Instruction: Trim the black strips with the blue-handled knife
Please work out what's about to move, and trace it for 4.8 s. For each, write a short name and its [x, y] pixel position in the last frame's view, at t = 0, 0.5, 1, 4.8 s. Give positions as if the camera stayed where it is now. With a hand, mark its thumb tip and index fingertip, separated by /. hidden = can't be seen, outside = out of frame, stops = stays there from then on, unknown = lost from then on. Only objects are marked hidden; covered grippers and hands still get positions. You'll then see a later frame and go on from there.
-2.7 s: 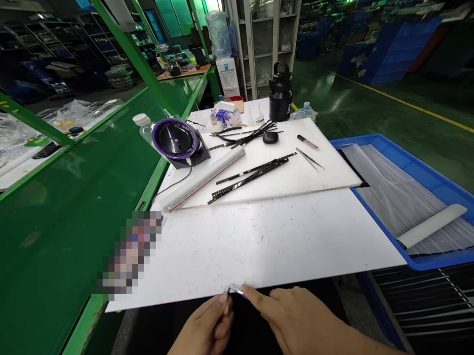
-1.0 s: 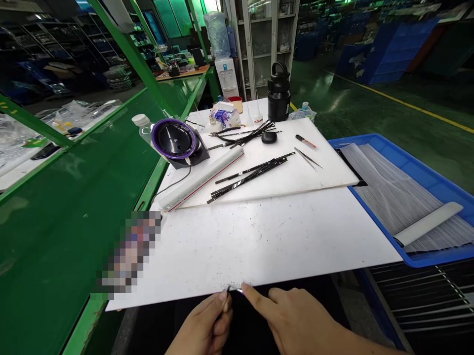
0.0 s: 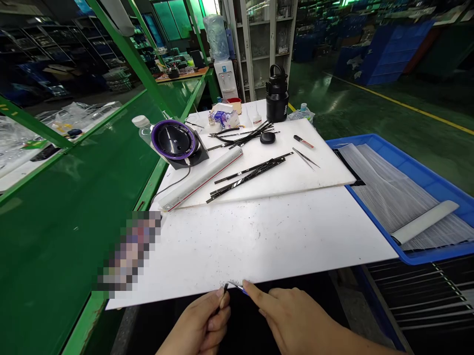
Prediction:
blue-handled knife: [246, 292] [245, 292] [248, 292] [274, 251]
thin black strip: [223, 296] [225, 292] [224, 292] [265, 222]
grey model train shell with red stripe: [201, 178] [201, 178] [201, 178] [162, 207]
left hand: [227, 286]/[222, 310] [231, 287]/[223, 311] [227, 288]/[223, 311] [116, 236]/[128, 221]
right hand: [269, 318]/[243, 285] [268, 316]/[241, 285] [268, 310]/[245, 284] [335, 205]/[327, 202]

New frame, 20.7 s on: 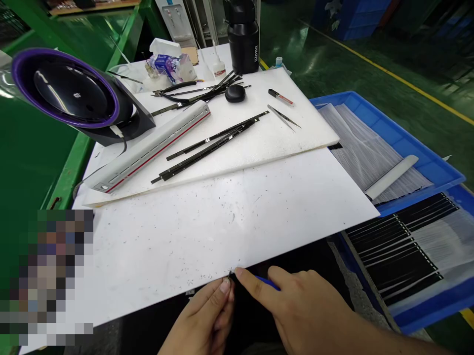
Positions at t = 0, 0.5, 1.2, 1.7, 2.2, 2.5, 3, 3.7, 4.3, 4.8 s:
blue-handled knife: [267, 282] [267, 281] [266, 282] [264, 282] [265, 284] [264, 284] [265, 284] [265, 282] [266, 281] [280, 276]
thin black strip: [230, 278] [230, 278] [231, 278] [230, 279] [231, 279] [231, 278] [229, 278] [230, 279] [230, 278] [213, 318]
left hand: [228, 278]/[223, 319] [229, 278]/[225, 314] [233, 281]/[223, 318] [231, 279]/[221, 321] [234, 280]/[229, 312] [233, 279]/[230, 313] [228, 279]/[230, 305] [231, 279]/[226, 314] [230, 278]/[222, 318] [225, 289]/[235, 292]
right hand: [279, 307]/[238, 270] [278, 304]/[239, 270] [277, 314]/[239, 267] [275, 307]/[237, 271] [277, 306]/[238, 270] [277, 312]/[237, 270] [275, 306]/[237, 270] [275, 311]/[238, 272] [275, 305]/[238, 272] [288, 295]/[249, 261]

